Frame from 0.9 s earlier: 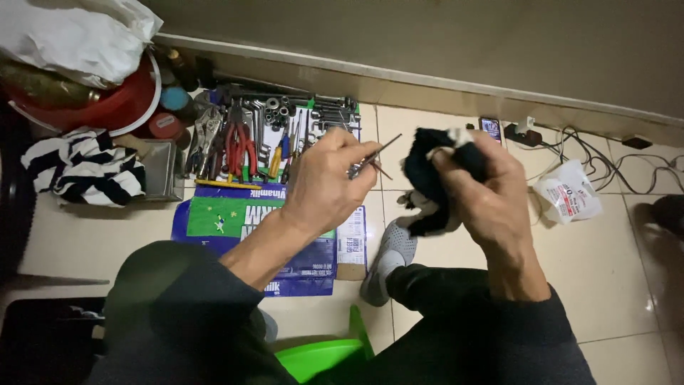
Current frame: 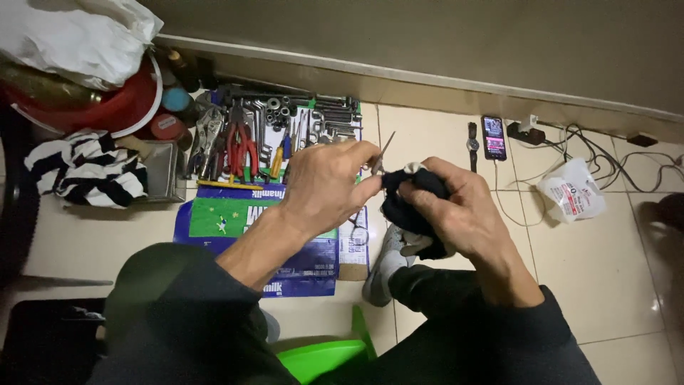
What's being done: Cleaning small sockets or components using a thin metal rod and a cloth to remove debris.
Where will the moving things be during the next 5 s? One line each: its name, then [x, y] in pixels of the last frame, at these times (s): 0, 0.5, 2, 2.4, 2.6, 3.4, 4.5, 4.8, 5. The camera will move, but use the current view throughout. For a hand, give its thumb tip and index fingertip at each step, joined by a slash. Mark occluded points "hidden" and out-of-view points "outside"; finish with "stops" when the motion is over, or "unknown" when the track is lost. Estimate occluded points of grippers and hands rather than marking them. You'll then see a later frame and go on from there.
metal ring-handled forceps: [371, 174] [372, 183] [366, 157] [364, 150] [355, 149] [350, 105] [369, 146] [357, 141] [346, 143]
black and white cleaning cloth: [415, 207] [428, 198] [436, 191] [431, 185] [401, 204] [351, 213] [435, 197] [411, 231] [383, 237]
left hand: [386, 177]/[375, 163] [379, 186]/[378, 184] [377, 144]/[370, 158] [373, 142]/[355, 140] [363, 138]/[352, 127] [341, 97]/[364, 88] [373, 127]/[396, 138] [355, 112]/[377, 122] [341, 103]/[362, 107]
right hand: [401, 196]/[402, 193] [409, 183]/[414, 160] [433, 178]/[432, 162] [424, 179]/[433, 168] [394, 200]/[395, 183] [360, 213]/[358, 175] [451, 151]/[448, 139] [407, 193]/[403, 192] [377, 197]/[375, 200]

